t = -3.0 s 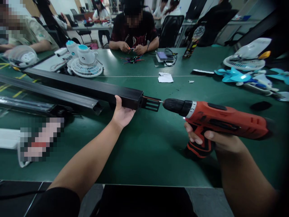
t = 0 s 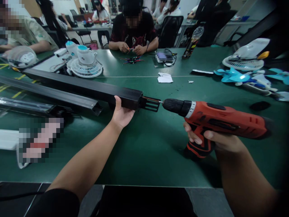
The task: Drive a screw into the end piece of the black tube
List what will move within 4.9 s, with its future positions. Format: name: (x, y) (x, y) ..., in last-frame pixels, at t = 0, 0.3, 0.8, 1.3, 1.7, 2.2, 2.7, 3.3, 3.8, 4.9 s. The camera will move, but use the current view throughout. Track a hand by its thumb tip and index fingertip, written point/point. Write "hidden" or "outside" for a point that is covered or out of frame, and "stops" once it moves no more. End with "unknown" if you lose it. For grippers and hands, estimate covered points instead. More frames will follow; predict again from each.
left hand: (115, 92)/(128, 91) (115, 92)/(130, 91) (116, 91)/(128, 92) (117, 90)/(126, 92) (116, 90)/(124, 91) (115, 91)/(125, 92) (115, 90)/(125, 92) (111, 91)/(123, 93) (120, 102)/(108, 100) (124, 99)/(124, 84)

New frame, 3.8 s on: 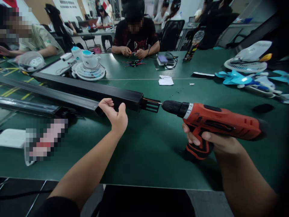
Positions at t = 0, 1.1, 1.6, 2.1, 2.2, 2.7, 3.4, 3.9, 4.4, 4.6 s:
left hand: (121, 104)/(110, 102) (125, 101)/(126, 87) (127, 102)/(127, 92) stops

